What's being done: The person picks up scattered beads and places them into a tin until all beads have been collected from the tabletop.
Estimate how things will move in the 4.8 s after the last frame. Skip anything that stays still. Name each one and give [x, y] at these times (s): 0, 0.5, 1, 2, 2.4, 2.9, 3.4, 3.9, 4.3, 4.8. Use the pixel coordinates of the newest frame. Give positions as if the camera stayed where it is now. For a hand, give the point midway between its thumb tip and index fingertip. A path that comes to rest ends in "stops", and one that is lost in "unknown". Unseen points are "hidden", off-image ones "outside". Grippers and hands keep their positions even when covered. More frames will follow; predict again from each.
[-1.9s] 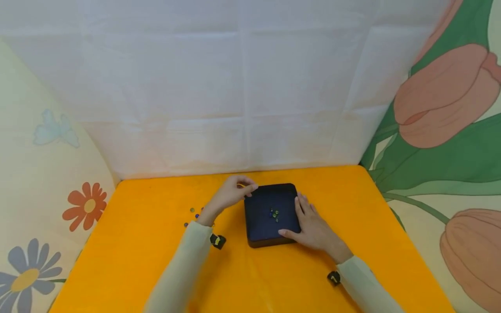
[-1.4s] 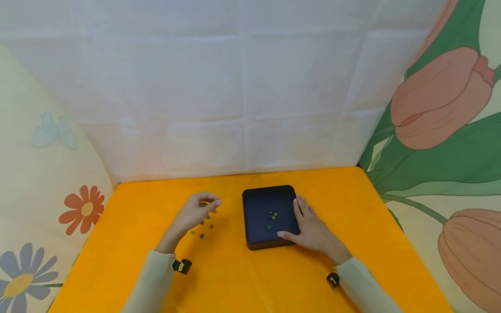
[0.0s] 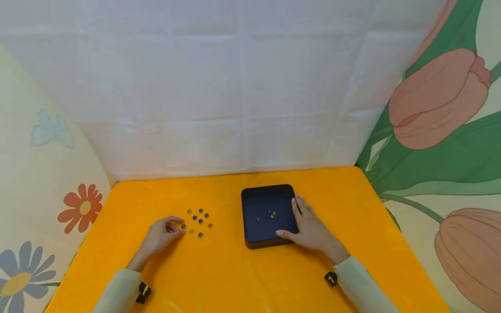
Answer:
dark blue glass bead: [183, 226] [183, 226] [183, 226] [184, 221] [192, 217] [205, 209] [224, 199] [235, 193] [246, 191] [256, 187]
left hand: [176, 227] [177, 227] [176, 228] [176, 223] [184, 218] [198, 210] [217, 202] [229, 195] [240, 192] [250, 189]

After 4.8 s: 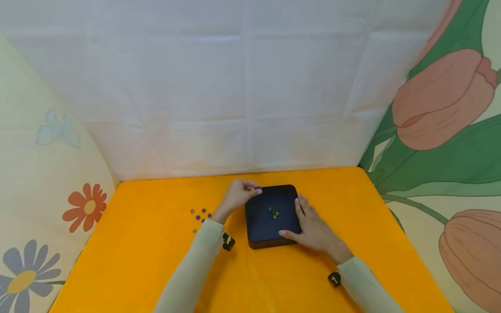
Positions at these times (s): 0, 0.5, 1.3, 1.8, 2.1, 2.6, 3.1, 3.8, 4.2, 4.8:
dark blue glass bead: [258, 188] [271, 186] [287, 183] [285, 184] [285, 182] hidden hidden [282, 210] stops
left hand: [253, 189] [265, 189] [279, 187] [278, 188] [277, 188] [271, 186] [263, 190] [215, 216] [195, 222] [191, 227]

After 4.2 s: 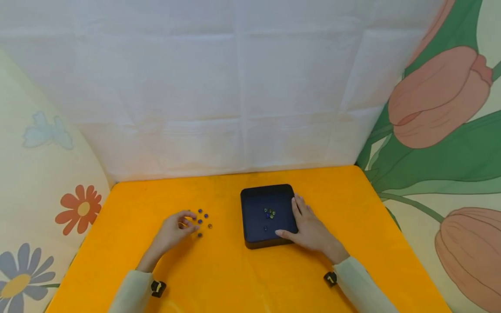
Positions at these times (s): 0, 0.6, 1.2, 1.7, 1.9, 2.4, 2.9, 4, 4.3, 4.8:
yellow-green glass bead: [190, 231] [190, 231] [190, 231] [190, 232] [190, 232] [188, 231] [189, 223] [216, 200] [224, 197] [239, 192]
left hand: [190, 223] [186, 227] [182, 233] [182, 234] [182, 234] [181, 232] [182, 225] [209, 202] [218, 198] [232, 194]

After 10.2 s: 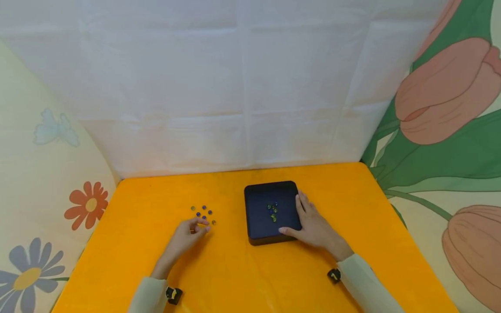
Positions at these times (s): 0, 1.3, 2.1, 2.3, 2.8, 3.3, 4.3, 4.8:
blue glass bead: hidden [202, 231] [202, 231] [202, 231] [202, 230] [204, 230] [215, 214] [223, 206]
left hand: [201, 227] [197, 232] [195, 233] [195, 233] [196, 233] [197, 230] [209, 216] [218, 208]

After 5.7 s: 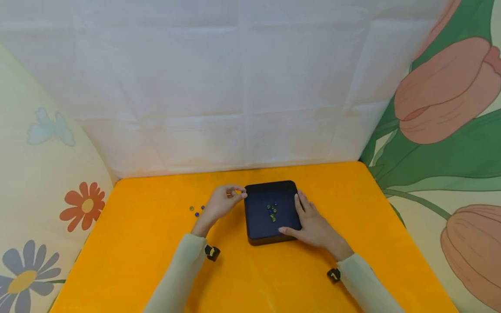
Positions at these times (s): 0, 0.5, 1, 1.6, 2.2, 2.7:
blue glass bead: [243, 191] [257, 185] [272, 184] [284, 181] [283, 182] [281, 202]
left hand: [238, 192] [250, 187] [267, 186] [278, 183] stops

